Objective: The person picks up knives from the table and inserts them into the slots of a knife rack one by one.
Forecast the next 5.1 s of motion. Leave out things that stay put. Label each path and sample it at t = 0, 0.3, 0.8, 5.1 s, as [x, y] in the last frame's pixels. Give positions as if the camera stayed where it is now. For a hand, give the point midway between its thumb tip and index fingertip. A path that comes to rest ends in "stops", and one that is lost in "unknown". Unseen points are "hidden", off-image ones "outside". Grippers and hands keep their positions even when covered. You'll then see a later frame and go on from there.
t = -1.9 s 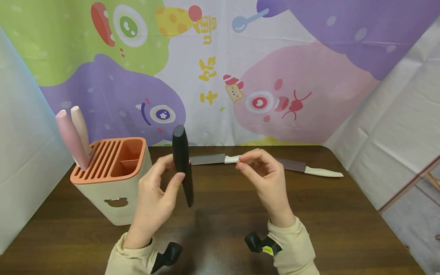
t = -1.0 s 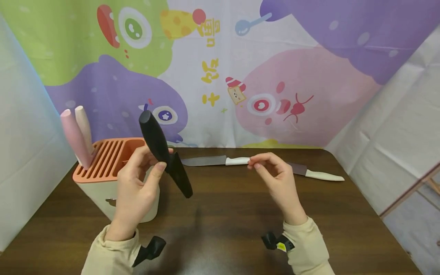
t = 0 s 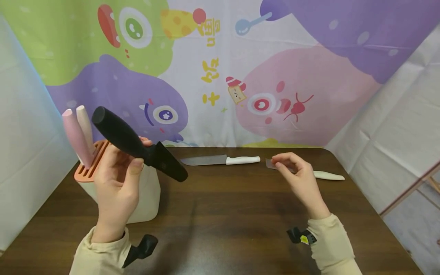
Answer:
black knife: [145, 152] [139, 151] [119, 150] [20, 154]
cream-handled cleaver: [316, 174] [316, 174] [316, 174] [306, 174]
left hand: [144, 146] [137, 145] [116, 143] [8, 152]
right hand: [269, 160] [275, 161] [283, 161] [315, 175]

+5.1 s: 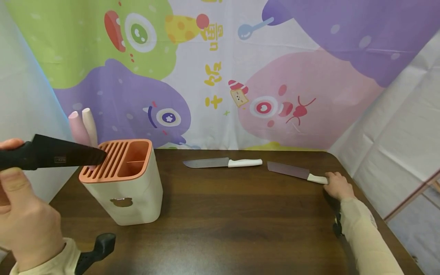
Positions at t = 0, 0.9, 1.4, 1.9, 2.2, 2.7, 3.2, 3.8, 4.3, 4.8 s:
black knife: [29, 154] [39, 153] [51, 153] [62, 153] [66, 154] [73, 155] [79, 154] [84, 155] [87, 155] [88, 155]
left hand: [18, 152] [34, 147] unknown
right hand: [318, 178] [317, 184] [317, 187] [318, 186] [318, 186] [319, 185] [317, 185] [316, 182] stops

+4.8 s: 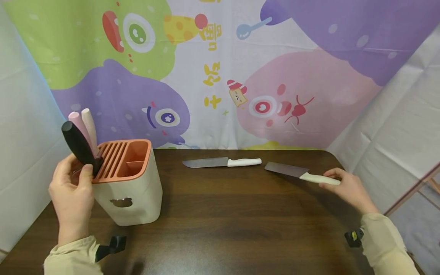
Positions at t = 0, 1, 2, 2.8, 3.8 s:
cream-handled cleaver: [303, 176] [303, 174] [303, 170] [305, 166] [304, 165]
right hand: [315, 177] [314, 174] [317, 167] [315, 157] [309, 151]

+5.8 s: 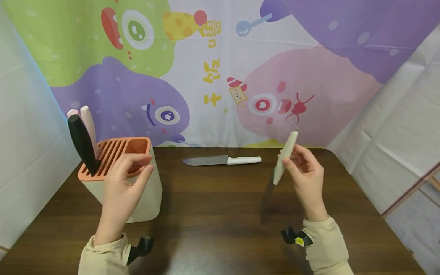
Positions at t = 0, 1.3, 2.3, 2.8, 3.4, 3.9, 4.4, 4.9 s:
cream-handled cleaver: [278, 176] [250, 177] [228, 183] [223, 183] [222, 183] [221, 183] [220, 183] [214, 180]
left hand: [154, 160] [189, 164] [218, 173] [222, 176] [223, 179] [222, 180] [221, 179] [215, 175]
right hand: [279, 151] [248, 153] [227, 158] [224, 161] [223, 163] [222, 164] [224, 162] [229, 165]

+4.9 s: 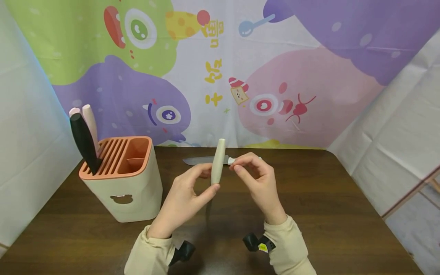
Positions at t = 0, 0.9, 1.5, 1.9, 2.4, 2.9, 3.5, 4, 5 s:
cream-handled cleaver: [215, 180] [199, 172] [178, 160] [166, 155] [155, 151] [139, 150] [118, 149] [102, 147] [67, 149]
white-handled knife: [226, 160] [226, 160] [226, 160] [226, 160] [226, 160] [226, 160] [225, 159] [224, 164] [223, 169]
left hand: [217, 175] [200, 166] [181, 155] [167, 150] [157, 146] [140, 143] [113, 142] [95, 141] [55, 142]
right hand: [231, 165] [242, 160] [241, 159] [240, 159] [241, 158] [241, 159] [240, 163] [241, 167] [239, 175]

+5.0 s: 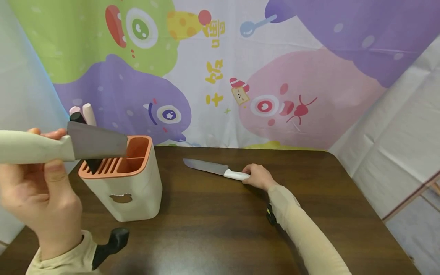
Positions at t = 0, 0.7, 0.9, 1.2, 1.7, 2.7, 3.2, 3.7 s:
cream-handled cleaver: [67, 148] [58, 151] [59, 151] [59, 153] [66, 154] [81, 155] [87, 155] [91, 155]
left hand: [55, 142] [51, 145] [52, 146] [53, 146] [60, 145] [83, 147] [88, 149] [93, 152]

